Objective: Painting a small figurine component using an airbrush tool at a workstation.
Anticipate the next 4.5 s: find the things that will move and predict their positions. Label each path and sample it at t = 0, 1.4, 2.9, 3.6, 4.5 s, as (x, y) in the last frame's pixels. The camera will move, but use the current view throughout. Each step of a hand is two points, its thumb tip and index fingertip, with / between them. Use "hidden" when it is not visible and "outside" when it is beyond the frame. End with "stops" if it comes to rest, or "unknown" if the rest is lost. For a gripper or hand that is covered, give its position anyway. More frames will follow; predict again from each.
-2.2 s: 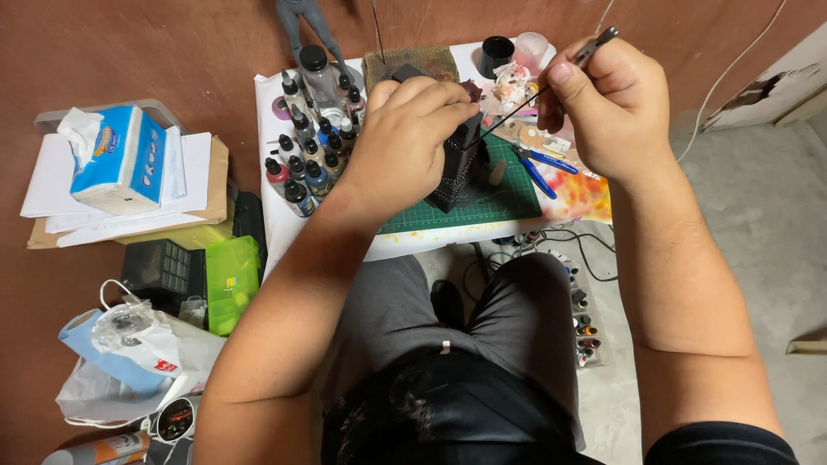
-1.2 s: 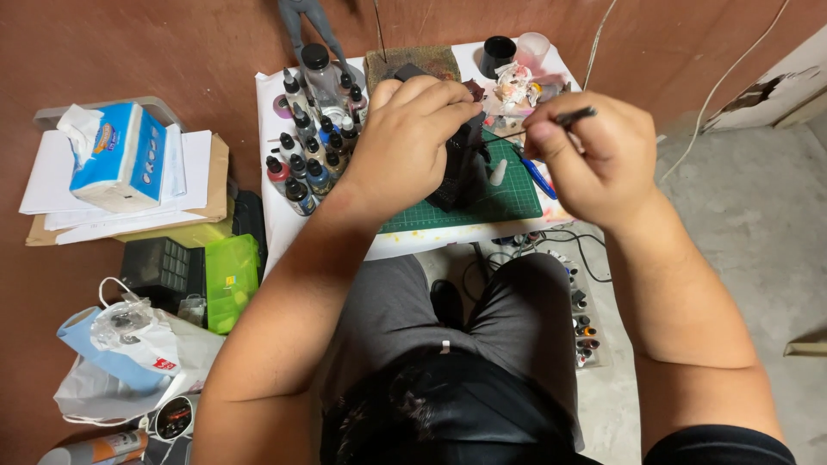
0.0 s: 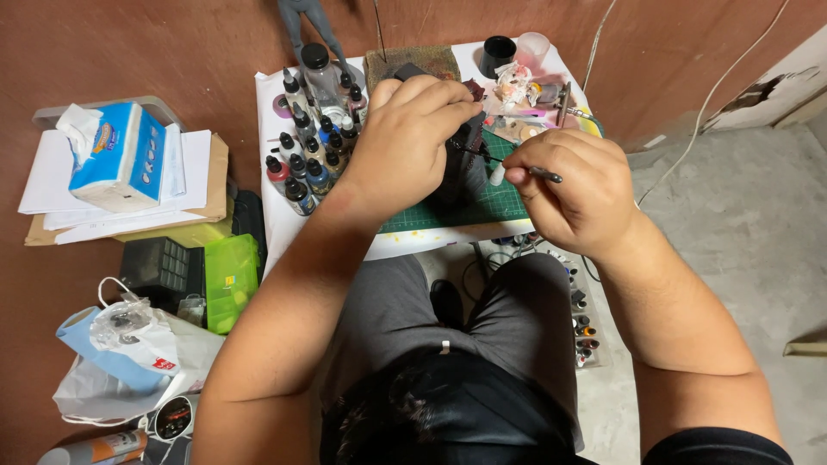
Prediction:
thin metal applicator tool: (507, 163) (559, 225) (545, 239) (493, 261) (519, 227)
small white glue bottle: hidden (333, 206) (365, 226) (414, 248) (411, 240)
left hand: (434, 134)/(483, 108) (345, 211)/(313, 195) (370, 230)/(358, 213) (405, 253)/(414, 235) (419, 247)/(409, 225)
right hand: (519, 163)/(515, 169) (594, 227)/(584, 225) (583, 243)/(570, 239) (506, 264)/(497, 262) (559, 222)/(543, 221)

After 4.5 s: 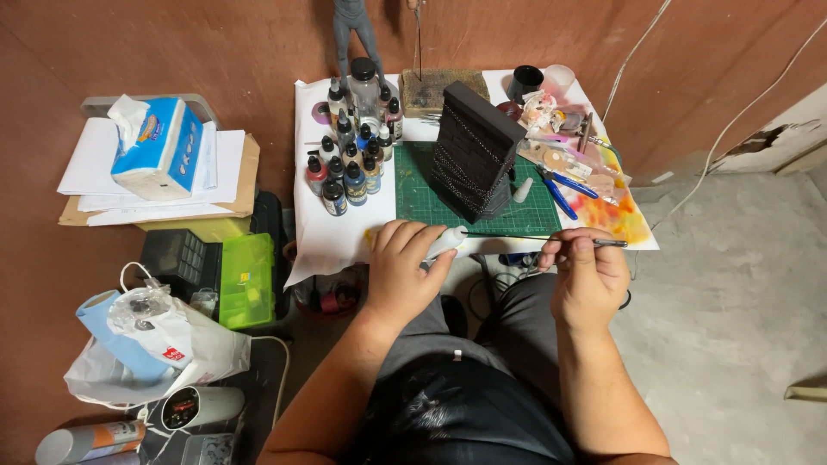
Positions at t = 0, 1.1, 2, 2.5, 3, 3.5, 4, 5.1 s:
thin metal applicator tool: (545, 239) (596, 180) (588, 188) stops
small white glue bottle: (443, 243) (398, 225) stops
left hand: (449, 250)/(443, 229) (408, 234)/(396, 217) stops
right hand: (585, 237)/(569, 234) (637, 181)/(622, 179) (622, 191)/(606, 188) (618, 189)/(603, 185) (623, 194)/(608, 190) (618, 191)/(601, 187) (621, 194)/(605, 192) (627, 195)/(611, 192)

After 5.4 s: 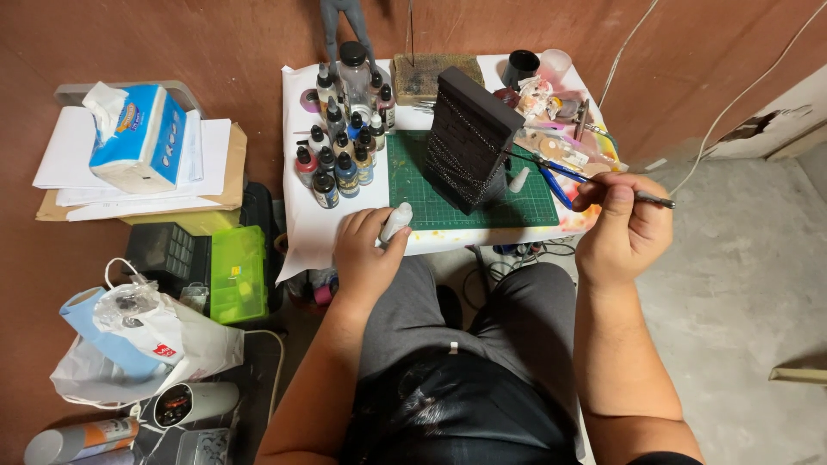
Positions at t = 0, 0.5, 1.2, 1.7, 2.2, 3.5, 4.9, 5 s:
thin metal applicator tool: (588, 180) (587, 182) (588, 182) (585, 182) (588, 183) (574, 204) (509, 243) (507, 239)
small white glue bottle: (397, 221) (397, 221) (396, 222) (396, 222) (396, 222) (389, 221) (452, 244) (448, 243)
left hand: (406, 230)/(394, 214) (406, 230)/(393, 214) (406, 230)/(395, 214) (406, 230)/(394, 214) (406, 231)/(394, 215) (398, 228)/(390, 211) (451, 243)/(454, 229) (452, 246)/(452, 229)
right hand: (630, 185)/(613, 182) (625, 188)/(609, 185) (628, 186)/(611, 183) (624, 187)/(609, 183) (625, 189)/(610, 185) (614, 211)/(599, 206) (511, 235)/(500, 244) (511, 236)/(502, 240)

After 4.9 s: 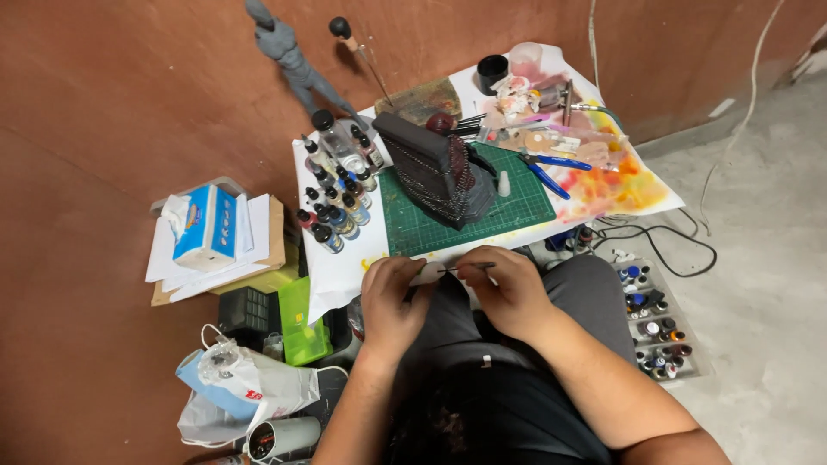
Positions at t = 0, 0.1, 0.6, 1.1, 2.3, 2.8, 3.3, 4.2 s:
thin metal applicator tool: (465, 266) (466, 261) (487, 243) (499, 226) (520, 178) (496, 202) stops
small white glue bottle: (426, 274) (423, 274) (412, 270) (400, 261) (365, 251) stops
left hand: (426, 273)/(424, 259) (428, 275)/(423, 260) (424, 272)/(411, 257) (414, 264)/(399, 252) (373, 254)/(359, 247) stops
right hand: (465, 258)/(457, 268) (469, 258)/(461, 263) (511, 233)/(497, 236) (535, 215)/(521, 217) (546, 172)/(530, 175) (511, 204)/(508, 203) (504, 206)/(501, 204) (514, 204)/(508, 202)

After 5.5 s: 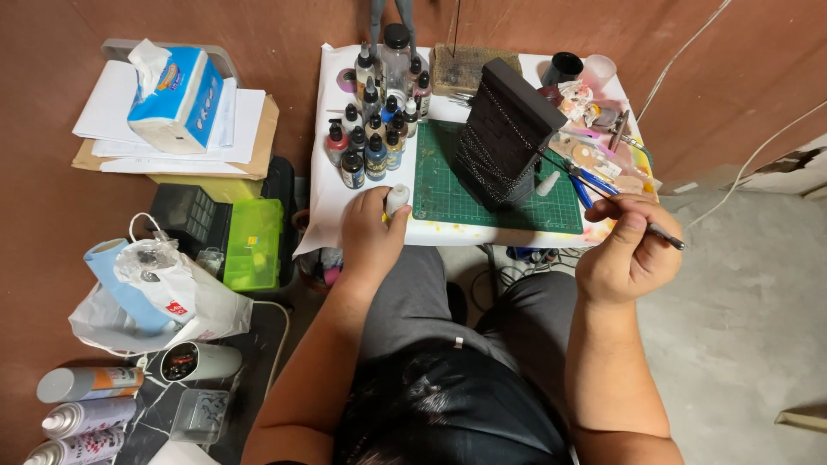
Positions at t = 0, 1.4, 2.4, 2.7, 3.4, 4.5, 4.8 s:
thin metal applicator tool: (610, 199) (577, 238) (546, 261) (529, 270) (545, 249) (574, 222) (570, 223)
small white glue bottle: (395, 200) (390, 193) (445, 238) (468, 255) (450, 242) (395, 191) (394, 192)
left hand: (405, 209)/(393, 197) (402, 198)/(383, 188) (441, 244)/(442, 224) (453, 258)/(464, 238) (454, 248)/(450, 227) (404, 201)/(386, 184) (403, 202)/(385, 184)
right hand: (637, 213)/(626, 211) (621, 245)/(606, 243) (587, 265)/(571, 263) (530, 267)/(520, 266) (585, 253)/(572, 251) (608, 229)/(595, 225) (600, 229)/(586, 226)

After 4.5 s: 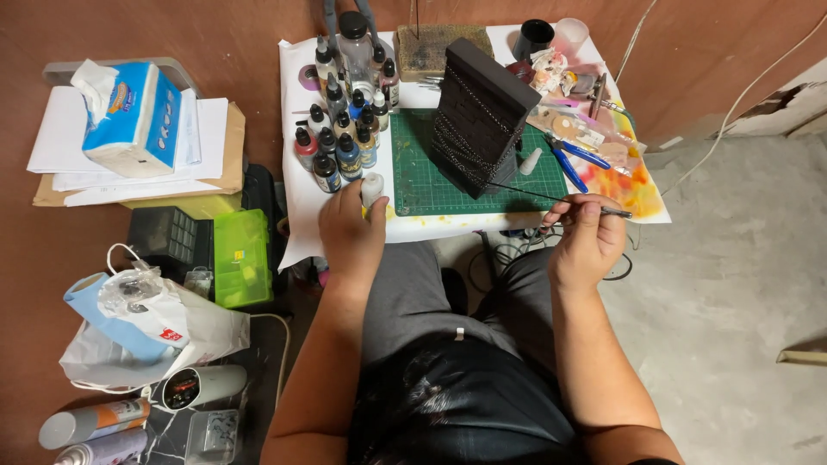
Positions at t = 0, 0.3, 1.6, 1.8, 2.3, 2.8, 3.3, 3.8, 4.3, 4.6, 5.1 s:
thin metal applicator tool: (560, 199) (556, 201) (557, 204) (555, 204) (553, 207) (554, 206) (556, 205) (556, 206) (556, 207) (553, 208) (545, 214)
right hand: (596, 203)/(582, 200) (587, 204)/(573, 202) (589, 207)/(574, 203) (587, 208)/(571, 205) (583, 213)/(571, 209) (586, 211)/(573, 208) (590, 212)/(576, 209) (587, 212)/(573, 210) (585, 214)/(572, 212) (586, 214)/(572, 211) (568, 219)/(556, 219)

